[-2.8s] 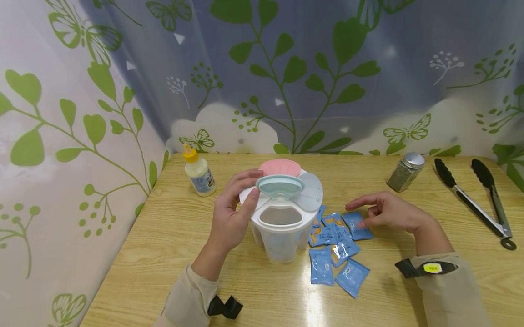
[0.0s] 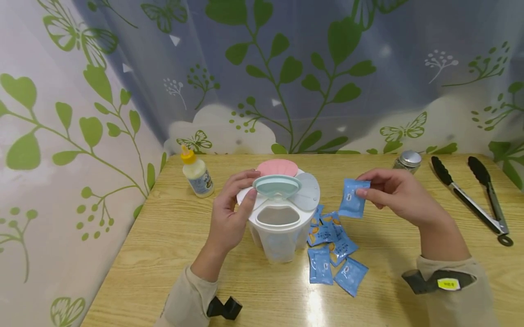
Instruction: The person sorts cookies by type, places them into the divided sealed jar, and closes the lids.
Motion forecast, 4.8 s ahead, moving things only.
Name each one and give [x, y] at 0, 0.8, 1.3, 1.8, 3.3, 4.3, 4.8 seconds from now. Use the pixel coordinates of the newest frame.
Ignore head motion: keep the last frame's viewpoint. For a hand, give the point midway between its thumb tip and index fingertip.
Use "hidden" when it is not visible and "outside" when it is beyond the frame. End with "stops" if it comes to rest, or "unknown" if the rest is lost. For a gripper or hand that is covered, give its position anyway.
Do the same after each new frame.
blue cookie packet: [354, 198] [329, 196] [304, 197] [288, 208] hidden hidden hidden
right hand: [354, 188] [336, 189] [316, 195] [301, 205] [319, 252] [316, 265] [316, 259]

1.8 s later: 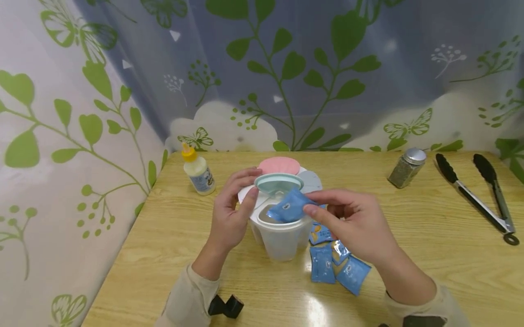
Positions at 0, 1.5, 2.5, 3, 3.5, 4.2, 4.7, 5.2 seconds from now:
blue cookie packet: [323, 264] [323, 264] [322, 268] [324, 266] [323, 264] [323, 257] [311, 224] [287, 207]
right hand: [304, 204] [321, 250] [318, 264] [318, 257] [321, 250] [327, 242] [320, 211] [297, 200]

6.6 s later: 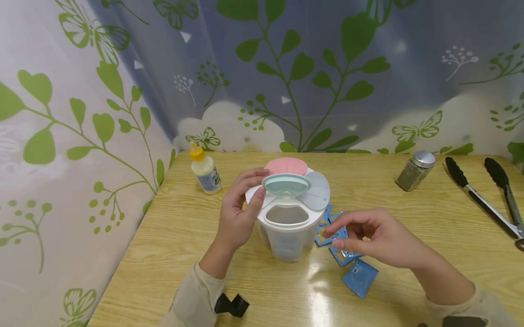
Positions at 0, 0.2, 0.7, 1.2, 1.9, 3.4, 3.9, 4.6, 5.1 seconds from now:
blue cookie packet: [359, 277] [359, 277] [359, 277] [359, 278] [364, 278] [347, 248] [320, 219] [289, 213] hidden
right hand: [330, 236] [335, 243] [342, 260] [351, 272] [351, 274] [348, 233] [329, 206] [302, 207] [320, 208]

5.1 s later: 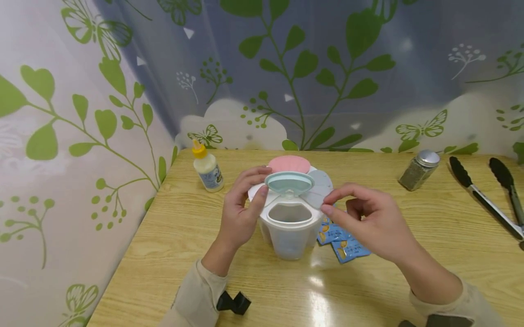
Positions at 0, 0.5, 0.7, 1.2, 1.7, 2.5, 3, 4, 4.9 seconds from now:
blue and orange cookie packet: [331, 234] [331, 234] [331, 234] [331, 234] [331, 234] [334, 236] [336, 229] [347, 223] [344, 214]
right hand: [323, 207] [344, 213] [343, 219] [338, 222] [332, 225] [329, 232] [333, 228] [343, 218] [343, 210]

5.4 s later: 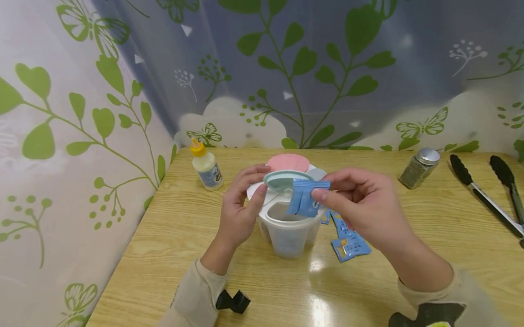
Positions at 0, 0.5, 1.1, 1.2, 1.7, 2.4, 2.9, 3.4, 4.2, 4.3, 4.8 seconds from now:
blue and orange cookie packet: [308, 197] [289, 212] hidden hidden hidden hidden hidden hidden hidden hidden hidden
right hand: [315, 191] [299, 200] [334, 200] [338, 202] [348, 212] [341, 234] [337, 244] [336, 244] [342, 238] [343, 236] [344, 231]

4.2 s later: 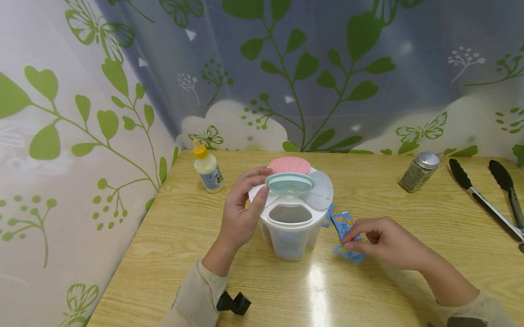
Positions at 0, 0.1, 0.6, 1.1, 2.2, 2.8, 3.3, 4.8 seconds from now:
blue and orange cookie packet: [350, 252] [350, 252] [345, 250] [340, 244] [291, 203] [288, 211] [288, 211] [294, 213]
right hand: [343, 241] [343, 239] [344, 233] [342, 227] [298, 198] [310, 202] [295, 203] [341, 216]

